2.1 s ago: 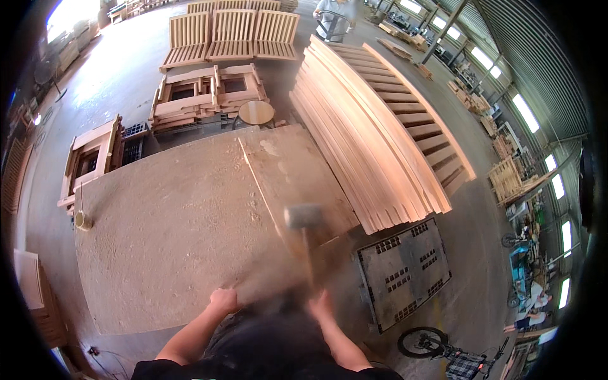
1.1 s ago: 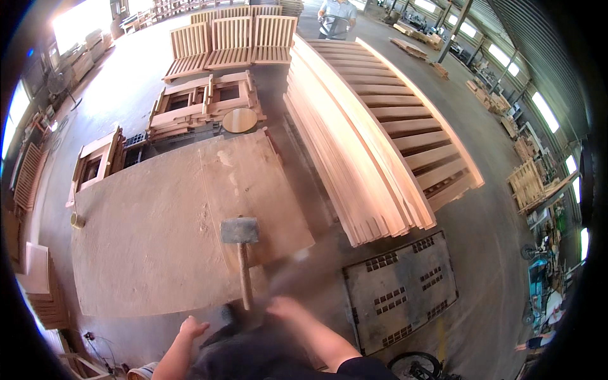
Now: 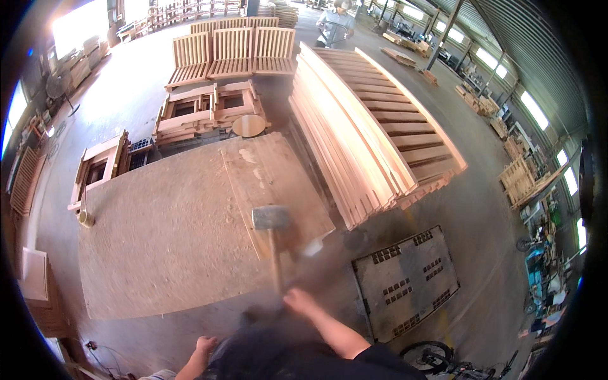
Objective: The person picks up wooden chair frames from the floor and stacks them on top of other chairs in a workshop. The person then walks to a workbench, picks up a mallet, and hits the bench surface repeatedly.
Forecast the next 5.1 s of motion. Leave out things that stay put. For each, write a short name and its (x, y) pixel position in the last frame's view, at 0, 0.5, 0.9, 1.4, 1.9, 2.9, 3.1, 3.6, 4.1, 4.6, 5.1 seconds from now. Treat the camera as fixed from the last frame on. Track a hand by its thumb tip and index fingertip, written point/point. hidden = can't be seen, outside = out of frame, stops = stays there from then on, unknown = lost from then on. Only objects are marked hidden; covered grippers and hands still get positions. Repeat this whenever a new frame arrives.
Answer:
mallet with wooden handle: (272, 234) (272, 234) (272, 234) (272, 234) (272, 234) (269, 232) (270, 232) (267, 233) (269, 231) (280, 212) (280, 217)
left hand: (215, 338)/(214, 343) (224, 333)/(222, 337) (223, 341)/(224, 346) (215, 352)/(218, 357) (214, 351)/(216, 355) stops
right hand: (285, 297)/(289, 294) (286, 296)/(291, 298) (281, 303)/(285, 305) (284, 305)/(288, 307) (279, 298)/(286, 300) (269, 292)/(282, 287) (269, 292)/(280, 289) (269, 293)/(277, 293) (269, 278)/(273, 282) (276, 256)/(279, 262) (291, 305)/(294, 308)

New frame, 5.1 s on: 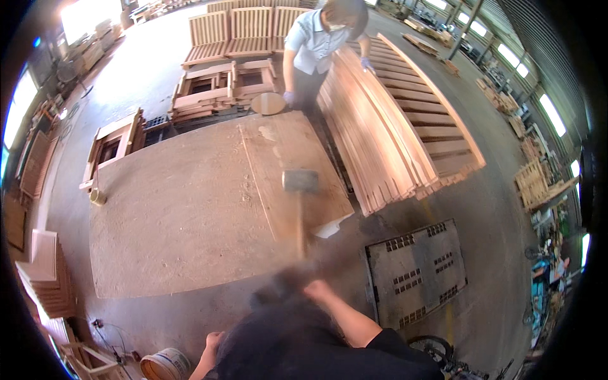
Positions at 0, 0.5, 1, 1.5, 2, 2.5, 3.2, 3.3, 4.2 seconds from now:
left hand: (225, 333)/(223, 336) (228, 324)/(229, 328) (236, 353)/(235, 361) (184, 365)/(193, 372) (142, 362)/(148, 365) (138, 345)/(141, 347) (169, 344)/(169, 343) (174, 347)/(173, 346) (175, 340)/(176, 341)
right hand: (305, 289)/(307, 292) (328, 307)/(331, 308) (241, 292)/(243, 288) (156, 306)/(155, 296) (132, 303)/(130, 288) (182, 341)/(188, 335) (248, 361)/(246, 355) (255, 359)/(254, 355) (252, 370)/(257, 366)

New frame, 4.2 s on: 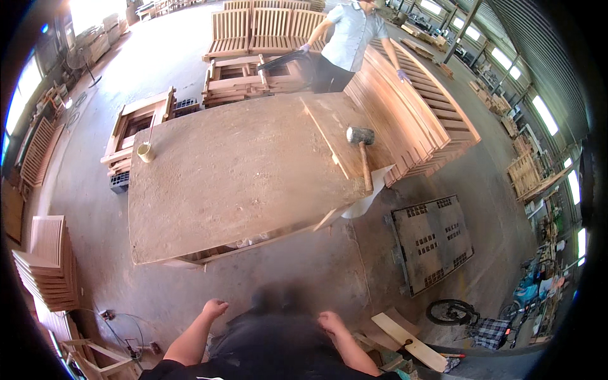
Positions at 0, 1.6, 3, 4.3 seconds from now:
large plywood-topped workbench: (247, 171) (254, 167) (239, 186) (248, 180)
left hand: (227, 304)/(226, 307) (234, 228)/(237, 232) (238, 243)/(231, 260) (235, 235)/(241, 241)
right hand: (317, 320)/(319, 317) (354, 195)/(351, 200) (369, 210)/(363, 210) (321, 307)/(320, 310)

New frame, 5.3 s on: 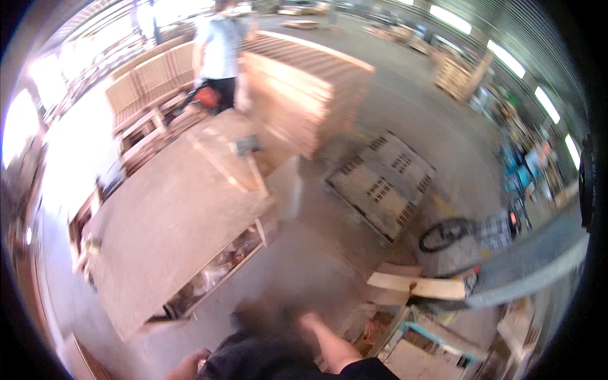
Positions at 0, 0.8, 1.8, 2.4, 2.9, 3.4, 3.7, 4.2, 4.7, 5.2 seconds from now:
left hand: (215, 354)/(213, 359) outside outside (69, 348)/(72, 350) (86, 358)/(88, 359) unknown
right hand: (300, 320)/(301, 322) (191, 348)/(193, 348) (130, 325)/(133, 324) (93, 308)/(94, 310) (54, 288)/(55, 288) (49, 296)/(50, 296) (44, 303)/(45, 303) unknown

